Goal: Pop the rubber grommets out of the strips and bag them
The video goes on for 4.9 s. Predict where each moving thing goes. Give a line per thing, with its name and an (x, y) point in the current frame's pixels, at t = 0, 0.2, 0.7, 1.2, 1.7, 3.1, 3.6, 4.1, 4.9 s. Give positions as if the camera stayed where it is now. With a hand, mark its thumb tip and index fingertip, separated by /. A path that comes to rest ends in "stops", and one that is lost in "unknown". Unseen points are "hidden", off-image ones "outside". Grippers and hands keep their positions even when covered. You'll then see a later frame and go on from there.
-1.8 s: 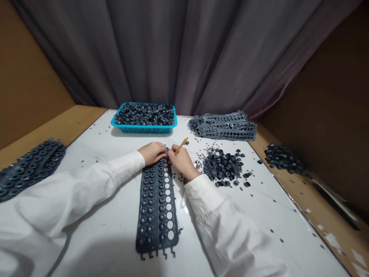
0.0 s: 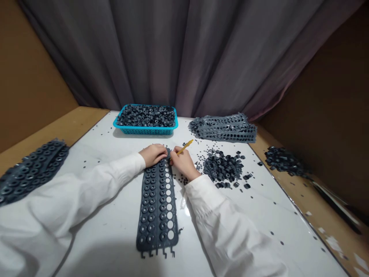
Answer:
yellow craft knife: (183, 148) (183, 149) (182, 149) (189, 147) (199, 142) (184, 155) (183, 154) (189, 157) (182, 155)
black rubber grommet strip: (157, 201) (158, 200) (160, 198) (162, 193) (161, 187) (154, 225) (156, 223) stops
left hand: (167, 155)/(166, 157) (166, 155)/(165, 156) (165, 151)/(164, 153) (167, 153)/(167, 152) (161, 234)/(159, 231) (167, 169)/(166, 172) (167, 168)/(166, 170) (166, 169)/(168, 168) (167, 166)/(166, 168)
right hand: (173, 153)/(173, 157) (173, 153)/(173, 157) (172, 153)/(173, 157) (176, 149)/(176, 154) (185, 142)/(184, 145) (173, 161)/(176, 167) stops

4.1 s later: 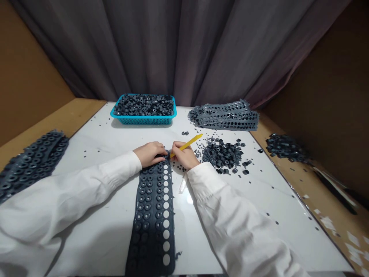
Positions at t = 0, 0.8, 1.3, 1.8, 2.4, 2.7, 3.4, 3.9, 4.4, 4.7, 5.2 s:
yellow craft knife: (187, 145) (180, 143) (190, 142) (189, 142) (187, 143) (184, 141) (186, 142) (194, 138) (210, 135) (197, 144) (239, 135)
black rubber grommet strip: (153, 204) (154, 203) (154, 200) (155, 200) (155, 200) (155, 201) (158, 190) stops
small black rubber grommet: hidden hidden hidden hidden hidden hidden (161, 136) (159, 119) (170, 119) (176, 124) hidden
left hand: (165, 157)/(167, 157) (166, 154)/(165, 157) (165, 146)/(165, 146) (165, 152)/(168, 150) (166, 152)/(169, 153) (168, 152)/(168, 153) (163, 136)/(163, 137) (160, 118)/(158, 122) (172, 121)/(168, 120) (180, 124)/(174, 131) (151, 97)/(155, 99)
right hand: (173, 149)/(174, 154) (171, 149)/(174, 154) (177, 144)/(177, 150) (175, 145)/(176, 150) (175, 147)/(175, 151) (173, 146)/(175, 150) (173, 146)/(175, 151) (181, 138)/(180, 142) (196, 115)/(190, 113) (176, 129)/(189, 130) (234, 134)/(237, 129)

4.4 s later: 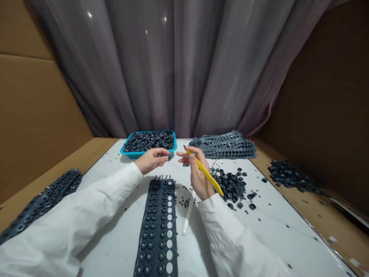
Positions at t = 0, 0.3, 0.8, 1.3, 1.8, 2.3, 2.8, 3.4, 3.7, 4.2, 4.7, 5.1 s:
yellow craft knife: (204, 170) (193, 180) (235, 166) (231, 158) (187, 173) (184, 174) (183, 174) (182, 174) (186, 175) (191, 173) (187, 175) (183, 176)
black rubber grommet strip: (159, 225) (159, 225) (159, 225) (159, 225) (159, 225) (156, 242) (159, 244) (162, 243) (161, 249) (161, 237) (159, 233) (158, 234)
left hand: (170, 159)/(168, 156) (178, 161)/(174, 165) (155, 135)/(159, 136) (155, 134)/(157, 130) (165, 158)/(167, 155) (168, 188)/(170, 186) (171, 186)/(169, 189) (169, 185)/(169, 188) (170, 186)/(172, 186) (170, 187)/(174, 185) (171, 188)/(173, 187) (171, 185)/(171, 187)
right hand: (190, 154)/(185, 151) (174, 166)/(185, 166) (231, 165)/(232, 160) (218, 154)/(221, 158) (179, 177)/(175, 183) (177, 179)/(175, 186) (177, 179)/(176, 186) (176, 179)/(174, 186) (178, 178)/(174, 184) (180, 176)/(177, 182) (178, 179)/(175, 185) (177, 179)/(174, 186)

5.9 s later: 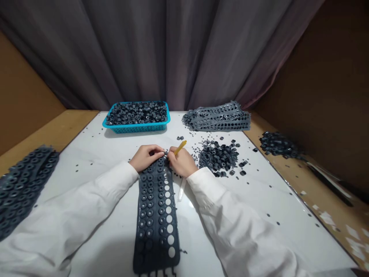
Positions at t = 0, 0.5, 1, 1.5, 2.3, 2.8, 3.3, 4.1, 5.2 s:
yellow craft knife: (178, 149) (191, 150) (176, 162) (178, 162) (180, 162) (185, 156) (188, 155) (218, 143) (211, 162)
black rubber grommet strip: (156, 208) (157, 203) (156, 205) (156, 208) (157, 208) (157, 208) (148, 206) stops
small black rubber grommet: hidden hidden hidden hidden (166, 156) (172, 151) (163, 145) (149, 138) (152, 140)
left hand: (164, 153)/(165, 154) (165, 152)/(166, 149) (165, 152)/(165, 144) (166, 158)/(167, 147) (164, 158)/(166, 149) (165, 162)/(168, 151) (163, 147)/(166, 143) (153, 143)/(152, 136) (152, 141)/(153, 134)
right hand: (170, 152)/(170, 160) (177, 140)/(173, 140) (170, 156)/(175, 151) (168, 153)/(176, 151) (166, 158)/(177, 151) (174, 150)/(184, 147) (164, 144)/(182, 140) (172, 139)/(174, 134) (161, 147)/(162, 145)

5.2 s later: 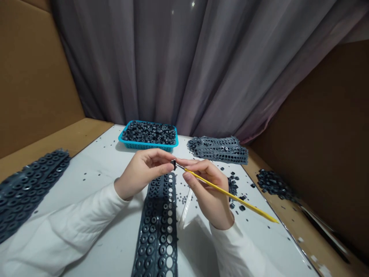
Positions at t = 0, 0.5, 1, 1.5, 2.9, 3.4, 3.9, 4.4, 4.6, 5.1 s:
yellow craft knife: (226, 193) (225, 195) (223, 193) (221, 203) (238, 182) (229, 195) (228, 207) (227, 211) (223, 218) (216, 180)
small black rubber grommet: (174, 165) (175, 164) (175, 163) (176, 164) (175, 167) (174, 165) (173, 166) (173, 166) (175, 168) (177, 174)
left hand: (175, 166)/(175, 159) (175, 164)/(171, 162) (175, 164)/(171, 161) (176, 166)/(170, 167) (176, 166)/(172, 165) (174, 163)/(168, 165) (174, 163)/(168, 166) (174, 165)/(169, 166) (175, 166)/(169, 168) (178, 173)/(173, 172)
right hand: (184, 173)/(186, 171) (185, 171)/(188, 170) (184, 171)/(186, 169) (182, 173)/(182, 173) (196, 162)/(198, 164) (183, 173)/(184, 172) (182, 175)/(182, 174) (182, 177)/(183, 175) (181, 176)/(181, 177) (188, 161)/(187, 164)

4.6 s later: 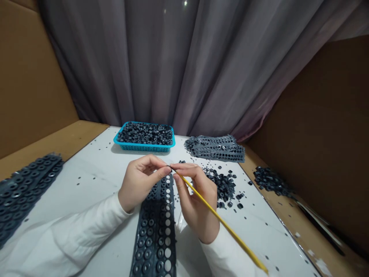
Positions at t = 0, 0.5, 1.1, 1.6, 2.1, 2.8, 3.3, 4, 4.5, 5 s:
yellow craft knife: (219, 219) (212, 180) (226, 174) (224, 185) (225, 188) (225, 189) (229, 193) (229, 194) (223, 188) (222, 187)
left hand: (170, 167)/(165, 169) (173, 174)/(169, 173) (172, 178)/(166, 177) (164, 175)/(169, 177) (166, 175)/(170, 179) (167, 175)/(169, 177) (175, 169)/(173, 166) (174, 167)/(171, 171) (174, 170)/(178, 168) (173, 170)/(173, 176)
right hand: (177, 177)/(176, 179) (184, 162)/(183, 165) (188, 161)/(190, 166) (184, 172)/(183, 175) (182, 173)/(183, 175) (181, 171)/(183, 174) (185, 171)/(184, 171) (187, 167)/(187, 168) (182, 174)/(183, 174) (183, 169)/(183, 169)

